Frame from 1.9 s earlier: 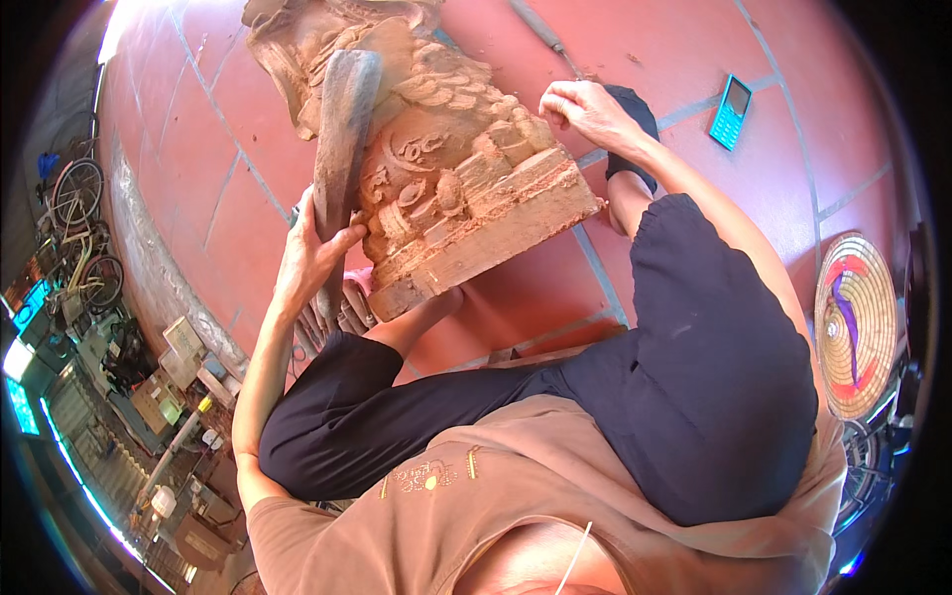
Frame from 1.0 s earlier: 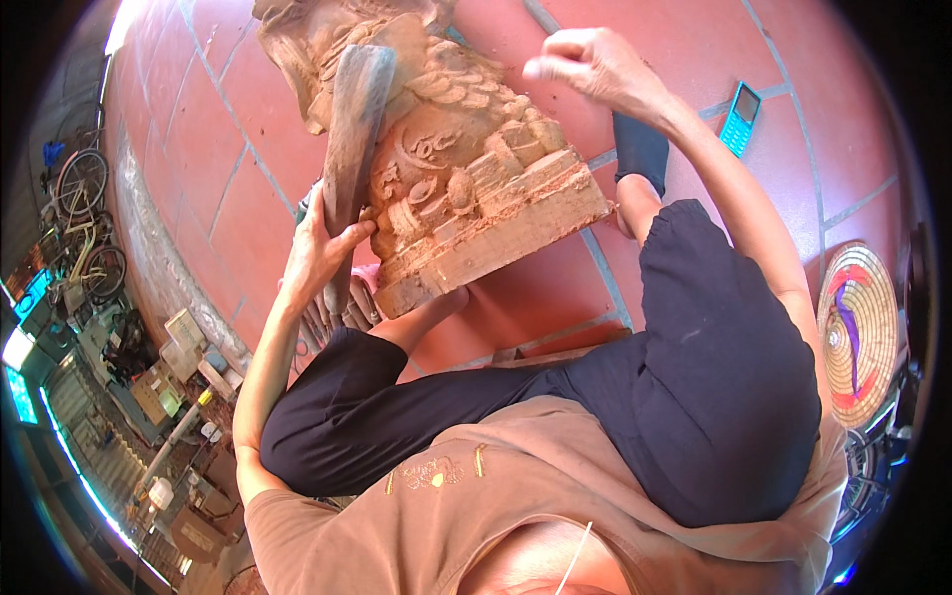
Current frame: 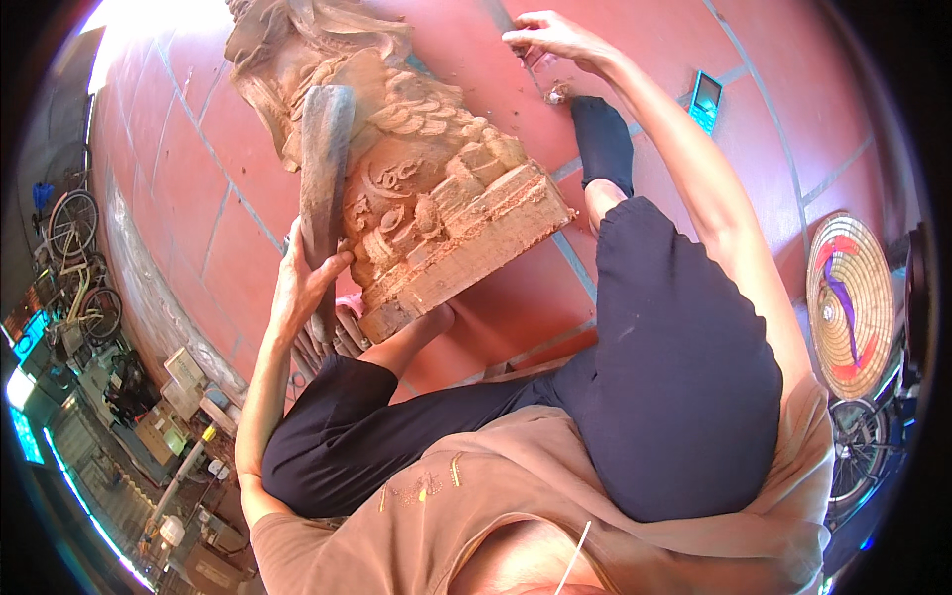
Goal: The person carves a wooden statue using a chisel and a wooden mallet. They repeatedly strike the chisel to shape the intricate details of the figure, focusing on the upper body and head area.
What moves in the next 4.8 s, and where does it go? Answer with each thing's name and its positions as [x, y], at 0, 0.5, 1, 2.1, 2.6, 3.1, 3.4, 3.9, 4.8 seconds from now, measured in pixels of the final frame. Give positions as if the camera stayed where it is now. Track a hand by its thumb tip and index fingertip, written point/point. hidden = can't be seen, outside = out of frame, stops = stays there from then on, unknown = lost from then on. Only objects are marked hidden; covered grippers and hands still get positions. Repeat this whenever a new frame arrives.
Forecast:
long wooden mallet: [323, 181] [320, 184] [308, 193] [314, 185] [290, 121] [314, 80] [329, 60] [337, 74] [256, 112]
wooden-handled chisel: [518, 48] [474, 43] [494, 56] [492, 66] [492, 78] [496, 82] [489, 81] [489, 77] [466, 79]
left hand: [347, 254]/[316, 214] [337, 259]/[307, 213] [312, 271]/[287, 219] [320, 266]/[293, 219] [296, 223]/[260, 147] [307, 165]/[277, 59] [293, 183]/[252, 69] [302, 199]/[267, 82] [270, 207]/[213, 102]
right hand: [506, 43]/[511, 42] [494, 50]/[478, 25] [467, 87]/[450, 60] [463, 104]/[456, 72] [450, 124]/[444, 89] [440, 134]/[437, 87] [433, 147]/[441, 103] [439, 138]/[441, 109] [451, 114]/[449, 93]

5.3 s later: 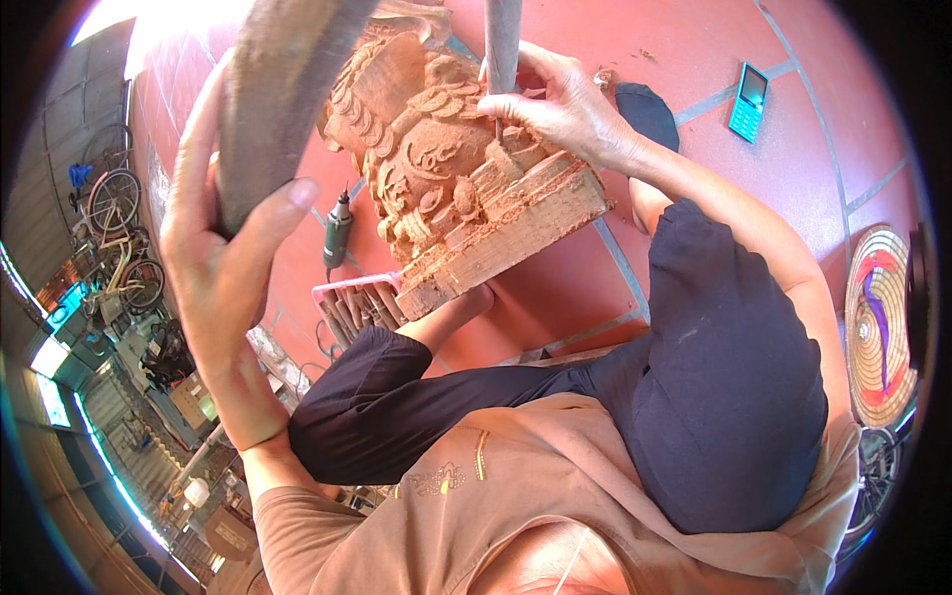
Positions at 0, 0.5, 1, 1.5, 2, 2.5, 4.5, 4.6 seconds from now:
long wooden mallet: [277, 86] [360, 78] [387, 71] [314, 94] [359, 80] [390, 76] [328, 103] [327, 105]
wooden-handled chisel: [501, 62] [480, 75] [512, 61] [544, 50] [521, 77] [505, 89] [533, 75] [530, 77]
left hand: [296, 183]/[228, 80] [343, 184]/[297, 87] [355, 171]/[325, 67] [331, 187]/[275, 83] [340, 191]/[294, 66] [365, 189]/[339, 57] [320, 206]/[280, 119] [320, 208]/[280, 122]
right hand: [484, 107]/[485, 84] [471, 113]/[476, 84] [489, 90]/[486, 59] [515, 82]/[519, 54] [502, 123]/[500, 96] [497, 128]/[493, 103] [512, 112]/[507, 89] [512, 111]/[508, 89]

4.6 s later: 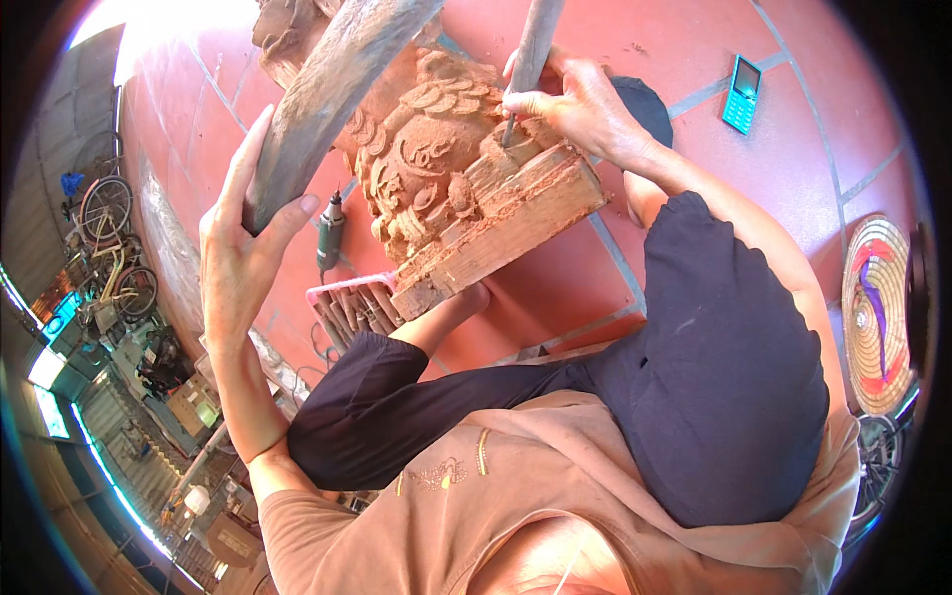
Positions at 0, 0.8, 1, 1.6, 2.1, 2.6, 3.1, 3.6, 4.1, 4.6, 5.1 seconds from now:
long wooden mallet: [320, 97] [319, 87] [301, 81] [357, 77] [336, 78] [388, 72] [317, 69] [323, 61] [383, 61] [410, 51] [331, 53]
wooden-handled chisel: [527, 67] [516, 64] [515, 64] [502, 70] [535, 57] [522, 66] [507, 59] [551, 52] [520, 62] [548, 56] [562, 55]
left hand: [313, 201]/[272, 115] [319, 189]/[266, 98] [319, 173]/[249, 72] [344, 175]/[303, 64] [339, 168]/[292, 66] [355, 174]/[320, 60] [318, 175]/[276, 58] [318, 152]/[276, 54] [357, 145]/[329, 35] [359, 145]/[348, 38] [338, 134]/[295, 30]
right hand: [509, 102]/[504, 79] [506, 103]/[495, 67] [505, 108]/[495, 74] [500, 114]/[492, 89] [516, 81]/[507, 70] [504, 96]/[502, 83] [503, 104]/[497, 89] [529, 76]/[522, 63] [514, 99]/[503, 85] [532, 74]/[523, 69] [544, 70]/[536, 62]

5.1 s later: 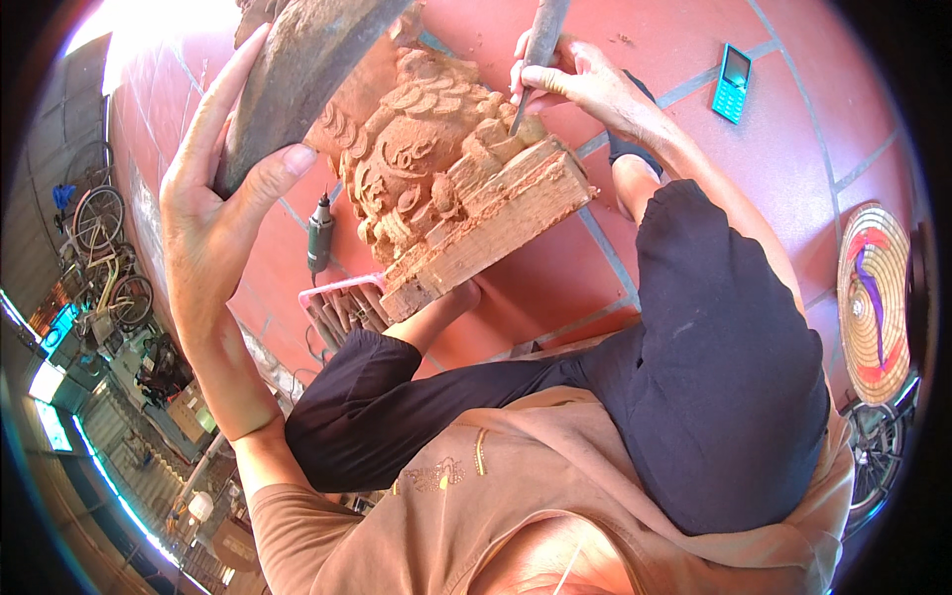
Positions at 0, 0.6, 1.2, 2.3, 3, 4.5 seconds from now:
long wooden mallet: [297, 71] [378, 55] [362, 73] [344, 4] [215, 77] [347, 147]
wooden-handled chisel: [537, 54] [522, 58] [554, 47] [528, 50] [519, 52] [486, 82]
left hand: [310, 153]/[262, 51] [338, 159]/[315, 43] [332, 167]/[312, 69] [361, 50]/outside outside [341, 236]/[329, 203]
right hand: [519, 70]/[511, 62] [510, 99]/[497, 82] [535, 65]/[528, 54] [509, 89]/[510, 71] [502, 90]/[502, 70] [491, 136]/[470, 112]

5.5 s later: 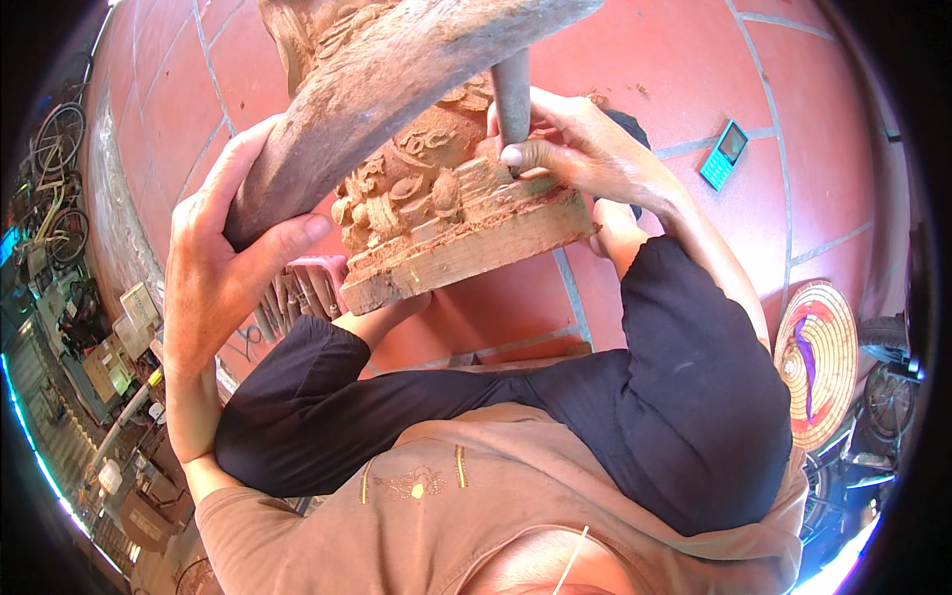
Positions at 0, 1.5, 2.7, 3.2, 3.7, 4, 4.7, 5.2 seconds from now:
long wooden mallet: [379, 86] [385, 90] [390, 73] [397, 74] [424, 68] [430, 77] [428, 33] [439, 68]
wooden-handled chisel: [512, 104] [525, 99] [530, 100] [569, 90] [551, 101] [552, 106] [543, 93] [560, 94]
left hand: [319, 223]/[293, 126] [323, 205]/[297, 107] [356, 199]/[327, 91] [362, 192]/[330, 91] [384, 181]/[357, 74] [387, 183]/[366, 73] [390, 166]/[362, 46] [376, 171]/[365, 69]
right hand: [506, 151]/[498, 121] [517, 139]/[502, 118] [526, 139]/[518, 117] [551, 122]/[541, 105] [541, 133]/[533, 114] [544, 130]/[536, 111] [537, 136]/[528, 117] [542, 124]/[537, 110]

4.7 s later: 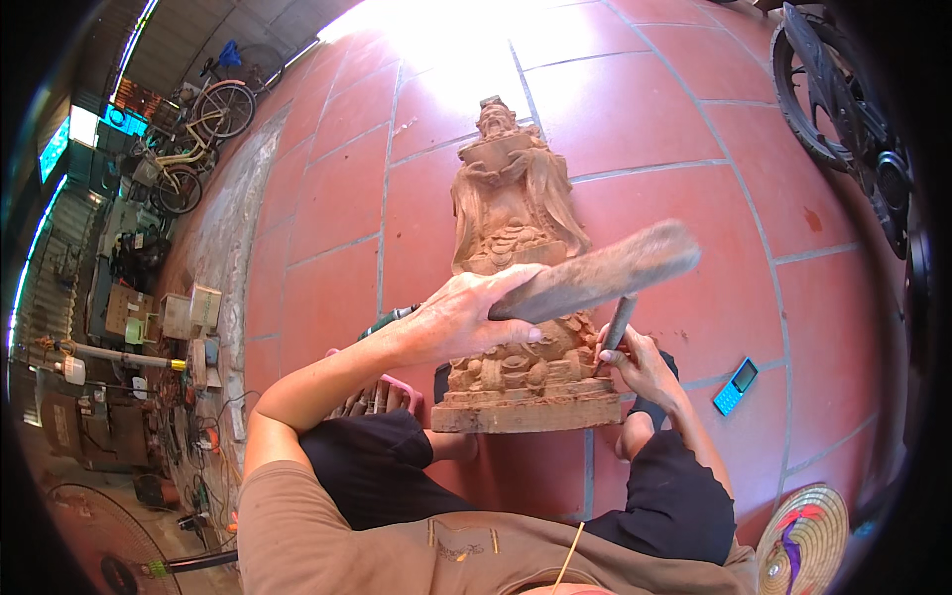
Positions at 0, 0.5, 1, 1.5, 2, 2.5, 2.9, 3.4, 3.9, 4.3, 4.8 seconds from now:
long wooden mallet: [577, 283] [571, 299] [524, 272] [566, 301] [544, 295] [473, 317] [480, 325] [448, 297] [476, 291] [478, 294] [460, 290]
wooden-handled chisel: [616, 327] [625, 330] [635, 329] [615, 335] [635, 329] [637, 301] [594, 290] [571, 293] [558, 310] [574, 299] [578, 288]
left hand: [537, 340]/[544, 273] [520, 340]/[534, 282] [505, 322]/[502, 271] [527, 346]/[533, 284] [500, 337]/[510, 281] [444, 358]/[444, 320] [439, 378]/[443, 345] [433, 355]/[435, 320] [445, 349]/[445, 294] [443, 355]/[445, 302] [455, 342]/[450, 282]
right hand: [604, 354]/[602, 341] [609, 347]/[609, 338] [619, 346]/[616, 334] [602, 355]/[601, 340] [615, 346]/[613, 335] [621, 314]/[617, 300] [582, 316]/[574, 301] [564, 320]/[554, 305] [559, 328]/[549, 310] [568, 313]/[561, 299] [569, 316]/[561, 301]

